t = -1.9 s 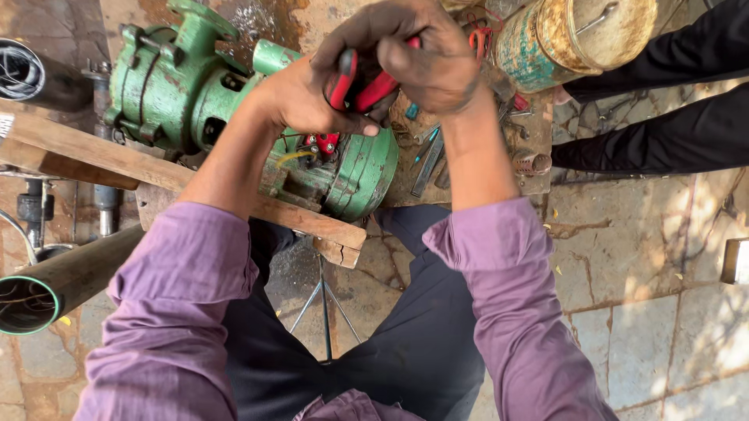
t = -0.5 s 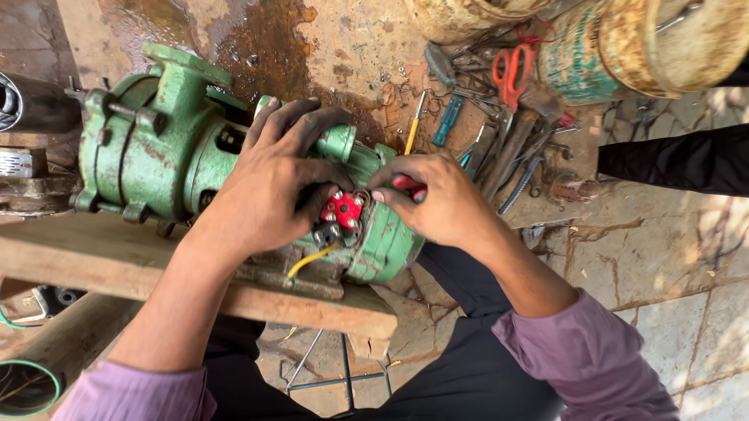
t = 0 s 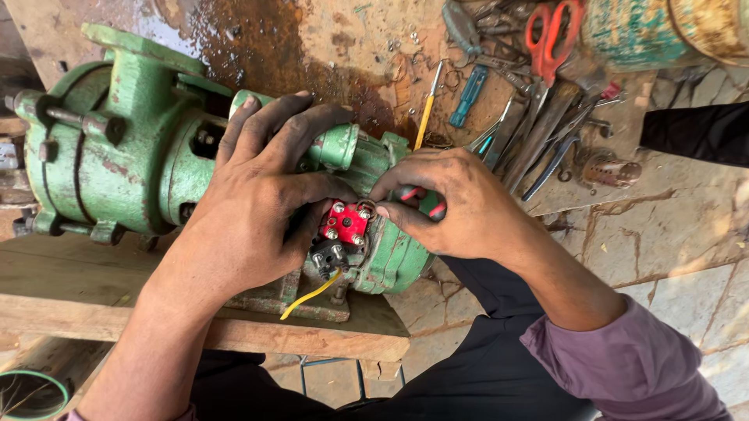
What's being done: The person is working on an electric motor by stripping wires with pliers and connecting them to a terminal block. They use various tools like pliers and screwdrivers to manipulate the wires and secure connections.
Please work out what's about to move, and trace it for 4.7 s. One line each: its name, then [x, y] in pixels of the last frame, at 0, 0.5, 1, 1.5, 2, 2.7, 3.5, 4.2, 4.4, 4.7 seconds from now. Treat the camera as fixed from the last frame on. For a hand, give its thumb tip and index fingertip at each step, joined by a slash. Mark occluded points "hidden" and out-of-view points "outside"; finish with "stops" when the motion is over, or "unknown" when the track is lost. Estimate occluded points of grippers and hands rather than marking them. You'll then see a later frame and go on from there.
red-handled pliers: [419, 200] [409, 199] [408, 202] [513, 246] [550, 297] [505, 250] [467, 244] [494, 104] [484, 78] [486, 90]
short yellow wire: [310, 295] [310, 295] [310, 295] [310, 295] [343, 300] [339, 306] [325, 310] [323, 286] stops
left hand: [319, 217]/[340, 201] [317, 226]/[339, 205] [319, 221]/[340, 195] [310, 212]/[304, 185] [335, 309]/[323, 287] [325, 327]/[326, 303] [300, 326]/[318, 296] [297, 310]/[310, 283] [303, 306]/[311, 275] [299, 302]/[309, 273]
right hand: [380, 214]/[379, 199] [381, 214]/[376, 199] [379, 211]/[371, 197] [483, 208]/[491, 191] [663, 277]/[639, 240] [601, 211]/[675, 160] [543, 255]/[735, 111] [510, 30]/[525, 29] [495, 38]/[524, 26] [461, 84]/[475, 73]

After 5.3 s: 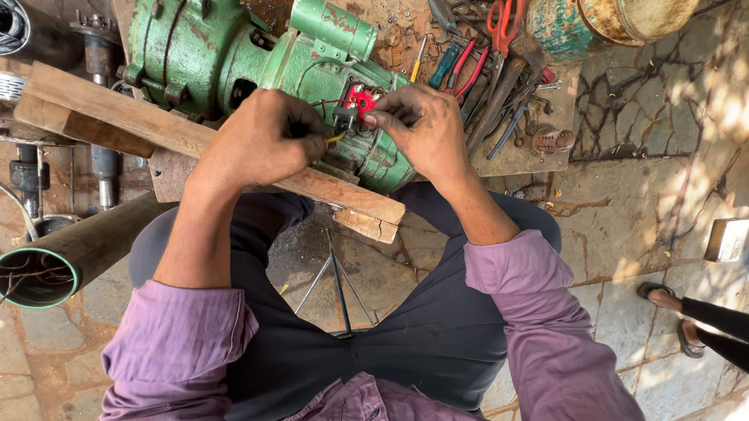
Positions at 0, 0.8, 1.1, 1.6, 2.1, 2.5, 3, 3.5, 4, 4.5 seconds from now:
short yellow wire: [335, 137] [333, 113] [332, 117] [339, 99] [333, 113] [333, 113] [331, 115] [332, 113] [334, 114] [333, 122]
left hand: [311, 144]/[322, 135] [316, 109]/[313, 103] [313, 111]/[309, 109] [322, 93]/[317, 92] [313, 112]/[309, 110] [315, 113]/[310, 108] [314, 114]/[308, 111] [314, 114]/[310, 113] [314, 116]/[307, 116] [314, 127]/[310, 124]

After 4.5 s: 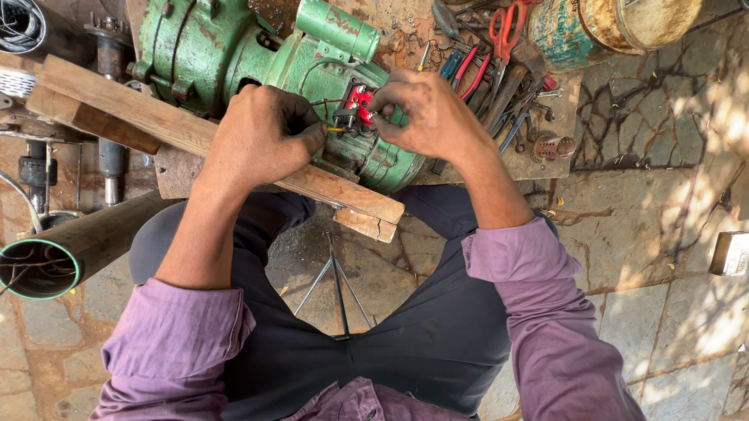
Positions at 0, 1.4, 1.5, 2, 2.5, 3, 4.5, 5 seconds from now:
short yellow wire: [334, 129] [338, 125] [338, 132] [341, 150] stops
left hand: [315, 133]/[311, 130] [318, 131]/[313, 122] [322, 139]/[317, 129] [321, 157]/[326, 145] [323, 153]/[329, 143] [319, 155]/[321, 147] [320, 156]/[323, 147] [317, 157]/[316, 153]
right hand: [374, 121]/[374, 111] [417, 46]/[435, 14] [406, 85]/[418, 70] [378, 122]/[375, 108] [374, 121]/[377, 106] [381, 122]/[380, 107] [377, 122]/[363, 108] [376, 125]/[366, 106]

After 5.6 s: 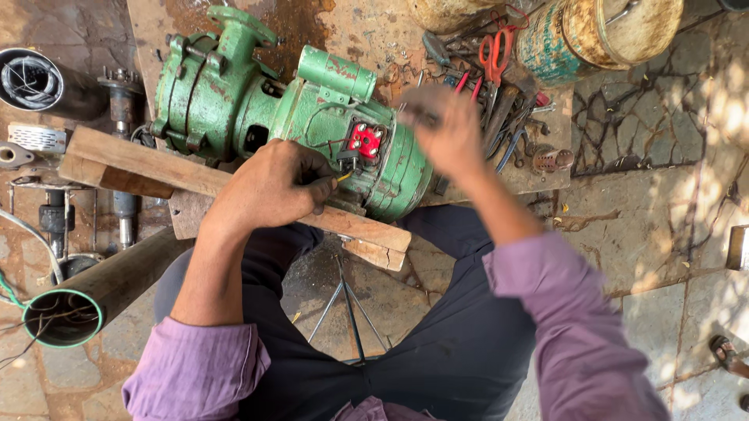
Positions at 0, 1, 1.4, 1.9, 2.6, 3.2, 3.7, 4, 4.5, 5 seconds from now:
red-handled pliers: [468, 87] [468, 87] [468, 87] [468, 87] [468, 87] [468, 87] [468, 87] [468, 87] [446, 111] [521, 316]
short yellow wire: [344, 177] [340, 177] [337, 177] [337, 178] [337, 170] [358, 196] stops
left hand: [326, 187]/[324, 180] [327, 183]/[316, 175] [326, 182]/[317, 177] [326, 183]/[320, 178] [323, 179]/[318, 170] [314, 134]/[314, 132] [343, 173]/[341, 143] [357, 157]/[353, 138] [358, 143]/[349, 141] [355, 140]/[344, 145]
right hand: [402, 116]/[404, 106] [382, 158]/[378, 145] [375, 161]/[373, 148] [382, 160]/[377, 149] [421, 85]/[422, 75] [399, 36]/[407, 24] [459, 160]/[481, 152] [439, 149]/[445, 123] [457, 123]/[446, 105] [472, 273]/[460, 207]

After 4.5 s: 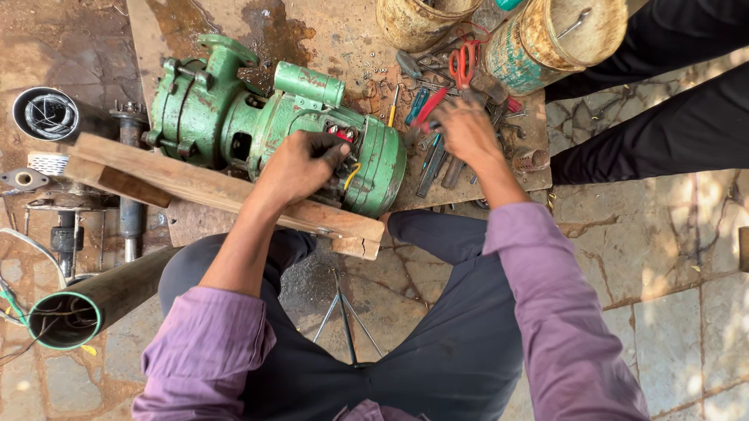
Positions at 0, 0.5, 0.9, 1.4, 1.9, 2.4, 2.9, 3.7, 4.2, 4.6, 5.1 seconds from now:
red-handled pliers: [426, 112] [451, 244] [383, 263] [379, 255] [385, 249] [392, 241] [391, 243] [415, 249] [414, 270] [421, 221] [441, 192]
right hand: [450, 129]/[438, 113] [459, 259]/[445, 198] [402, 295]/[352, 245] [399, 288]/[360, 247] [394, 285]/[371, 255] [395, 282]/[366, 249] [393, 284]/[367, 251] [409, 277]/[392, 250] [416, 268]/[402, 246] [436, 250]/[413, 237] [426, 232]/[412, 227]

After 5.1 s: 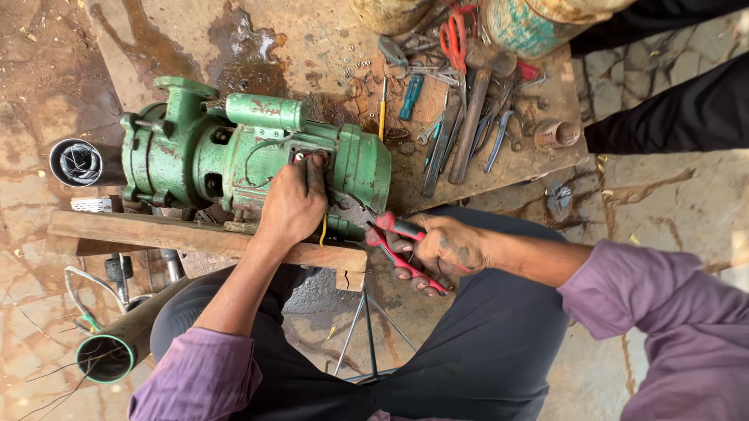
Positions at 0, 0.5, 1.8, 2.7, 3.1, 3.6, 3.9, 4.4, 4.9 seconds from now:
red-handled pliers: [390, 235] [394, 232] [388, 235] [390, 215] [393, 214] [395, 208] [398, 223] [391, 224] [379, 230]
left hand: [316, 158]/[318, 181] [315, 161]/[315, 181] [310, 155]/[315, 157] [308, 173]/[294, 162] [307, 169]/[294, 161] [310, 163]/[291, 157] [300, 163]/[286, 163] [299, 167]/[292, 178] [298, 164]/[291, 175]
right hand: [420, 253]/[402, 250] [422, 263]/[389, 245] [410, 263]/[380, 246] [414, 237]/[419, 233] [432, 248]/[427, 222] [440, 240]/[431, 195] [422, 253]/[401, 236] [424, 252]/[382, 243] [407, 255]/[375, 244]

